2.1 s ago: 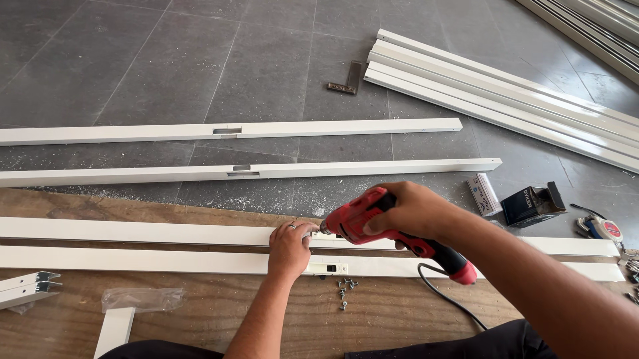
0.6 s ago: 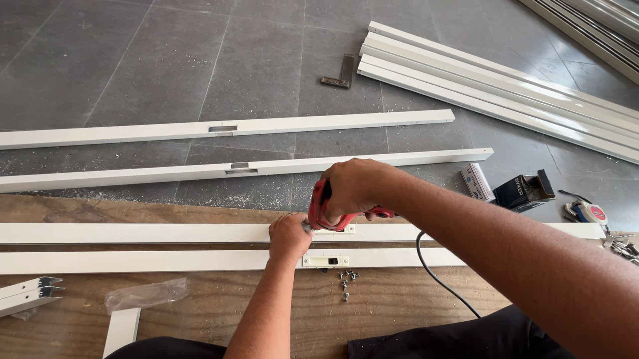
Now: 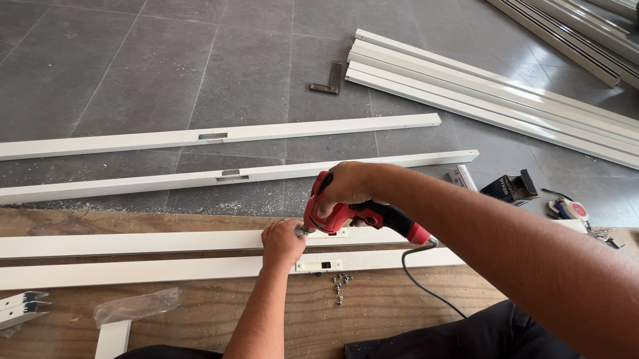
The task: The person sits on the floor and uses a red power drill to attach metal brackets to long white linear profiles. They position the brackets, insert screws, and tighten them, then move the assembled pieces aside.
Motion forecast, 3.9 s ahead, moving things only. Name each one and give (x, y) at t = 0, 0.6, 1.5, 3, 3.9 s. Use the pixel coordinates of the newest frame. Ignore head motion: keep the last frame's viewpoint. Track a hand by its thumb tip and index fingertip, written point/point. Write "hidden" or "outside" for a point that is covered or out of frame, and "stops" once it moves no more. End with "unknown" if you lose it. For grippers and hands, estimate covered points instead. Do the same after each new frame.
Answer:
red power drill: (344, 211) (342, 212) (447, 246) (399, 269) (390, 273)
left hand: (304, 238)/(303, 229) (308, 237)/(304, 229) (325, 292)/(319, 285) (290, 250)/(295, 242) (291, 236)/(293, 231)
right hand: (323, 219)/(328, 206) (323, 218)/(333, 207) (473, 263)/(441, 230) (427, 291)/(390, 261) (423, 298)/(389, 258)

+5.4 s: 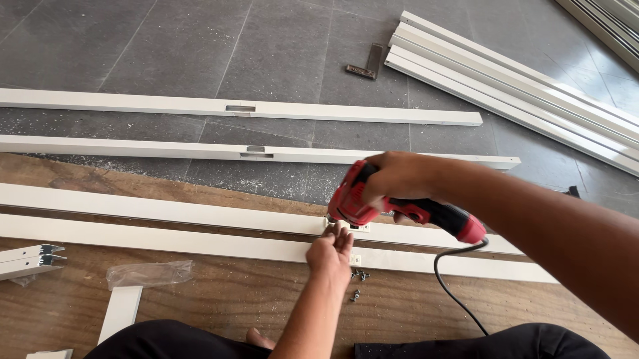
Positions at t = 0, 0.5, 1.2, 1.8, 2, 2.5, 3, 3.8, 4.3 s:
red power drill: (374, 199) (365, 204) (360, 204) (451, 246) (467, 270) (459, 261) (471, 257) (484, 253) hidden
white profile with fitted latch: (334, 228) (341, 228) (342, 226) (343, 228) (343, 228) (342, 226) (331, 231) (335, 219) (172, 211)
white profile with fitted latch: (334, 255) (334, 255) (334, 255) (334, 255) (334, 255) (340, 257) (330, 253) (329, 237) (132, 246)
left hand: (331, 234)/(335, 226) (316, 219)/(317, 209) (318, 228)/(321, 214) (324, 268)/(323, 260) (319, 281)/(314, 273) (311, 268)/(310, 218) (305, 269)/(304, 215) (308, 238)/(310, 213) (128, 244)/(146, 218)
right hand: (371, 208)/(362, 188) (356, 215)/(356, 191) (360, 219)/(354, 190) (462, 249)/(451, 235) (489, 269)/(467, 257) (481, 254)/(458, 246) (494, 253)/(469, 243) (471, 260)/(451, 247) (349, 268)/(338, 259)

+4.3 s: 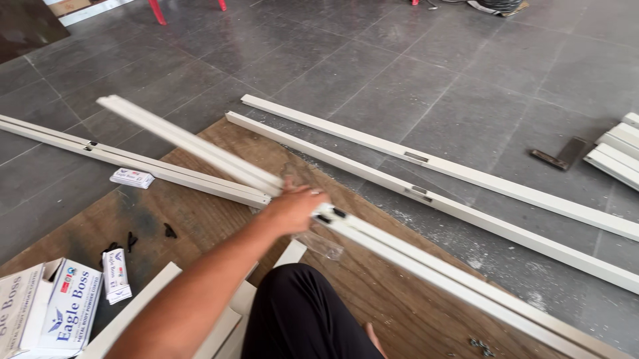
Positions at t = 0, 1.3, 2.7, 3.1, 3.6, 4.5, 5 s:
white profile with fitted latch: (337, 212) (289, 223) stops
white slotted profile: (419, 193) (419, 193) (419, 193) (419, 193) (423, 183) (440, 216) (624, 104)
left hand: (311, 222)/(326, 209) (353, 228)/(349, 217) (357, 219)/(349, 218) (407, 221)/(399, 207) (392, 199)/(374, 193) (416, 199)/(413, 204) (568, 119)/(570, 91)
right hand: (472, 322)/(458, 312) (496, 358)/(486, 347) outside (554, 262)/(564, 242) (523, 222)/(530, 215) (577, 292)/(586, 279) outside

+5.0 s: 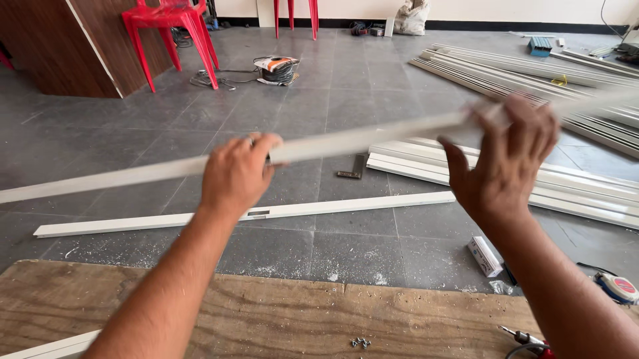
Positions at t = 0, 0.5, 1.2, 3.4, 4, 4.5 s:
white slotted profile: (272, 156) (120, 48) (253, 295) (257, 304) (257, 304) (265, 304)
white slotted profile: (259, 212) (259, 212) (259, 212) (98, 107) (234, 282) (250, 280)
left hand: (286, 160)/(275, 139) outside (260, 298)/(265, 314) unknown
right hand: (444, 137)/(471, 115) (337, 239)/(361, 179) (420, 309)/(424, 287) (351, 239)/(367, 185) (412, 285)/(411, 267) (421, 284)/(417, 266)

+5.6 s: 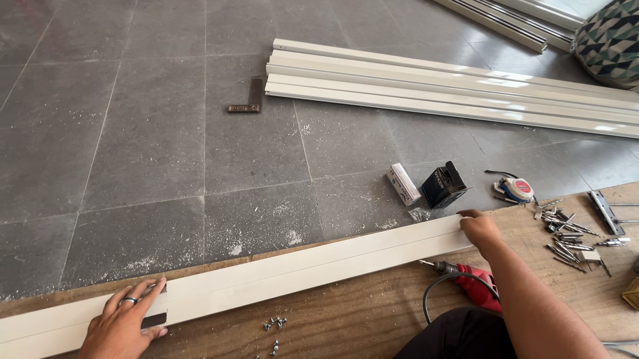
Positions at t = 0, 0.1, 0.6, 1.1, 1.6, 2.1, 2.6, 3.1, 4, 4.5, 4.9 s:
white slotted profile: (155, 317) (156, 319) (139, 328) (182, 309) (221, 299) (214, 314) stops
white slotted profile: (150, 291) (153, 293) (148, 299) (194, 280) (229, 272) (225, 283) stops
small white Eagle Boss box: (402, 183) (402, 183) (402, 183) (402, 183) (395, 179) (309, 217) (252, 324) (246, 352) (258, 349) outside outside
left hand: (166, 331)/(160, 282) (166, 331)/(163, 281) (150, 344)/(151, 284) (164, 328)/(149, 277) (197, 304)/(174, 271) (219, 307)/(198, 264) (242, 347)/(228, 303) (270, 357)/(243, 337) (266, 355)/(256, 326) outside/(252, 332) outside/(251, 326)
right hand: (462, 222)/(456, 212) (465, 220)/(461, 214) (367, 247)/(366, 225) (334, 287)/(328, 241) (397, 204)/(392, 189) (333, 234)/(335, 222) (289, 316)/(283, 299) (271, 347)/(272, 332) outside/(276, 346) outside/(259, 357) (267, 352)/(274, 337)

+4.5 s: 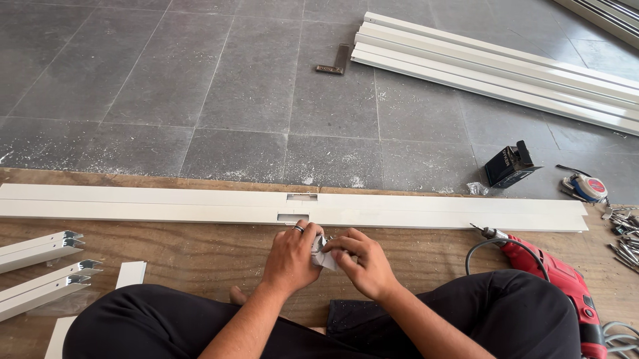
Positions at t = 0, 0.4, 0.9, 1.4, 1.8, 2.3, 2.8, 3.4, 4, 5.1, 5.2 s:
small white Eagle Boss box: (319, 250) (319, 249) (298, 246) (273, 244) (203, 202) hidden hidden hidden hidden outside outside
cream latch in plastic bag: hidden hidden hidden (325, 238) (342, 219) (326, 223) (312, 240) (323, 236) (329, 243) (362, 241) (366, 238)
left hand: (319, 260)/(317, 234) (313, 260)/(317, 230) (311, 248)/(321, 226) (295, 239)/(296, 227) (213, 213)/(194, 194) (317, 243)/(303, 205) (310, 258)/(307, 232) (302, 257)/(304, 234) (328, 274)/(300, 264) (325, 253)/(333, 249) (326, 253)/(336, 247)
right hand: (336, 257)/(324, 247) (330, 246)/(336, 238) (324, 253)/(327, 250) (348, 231)/(341, 234) (372, 207)/(362, 209) (352, 221)/(339, 224) (332, 236)/(328, 227) (351, 215)/(348, 221) (354, 221)/(346, 226) (380, 233)/(362, 225) (386, 230)/(366, 224)

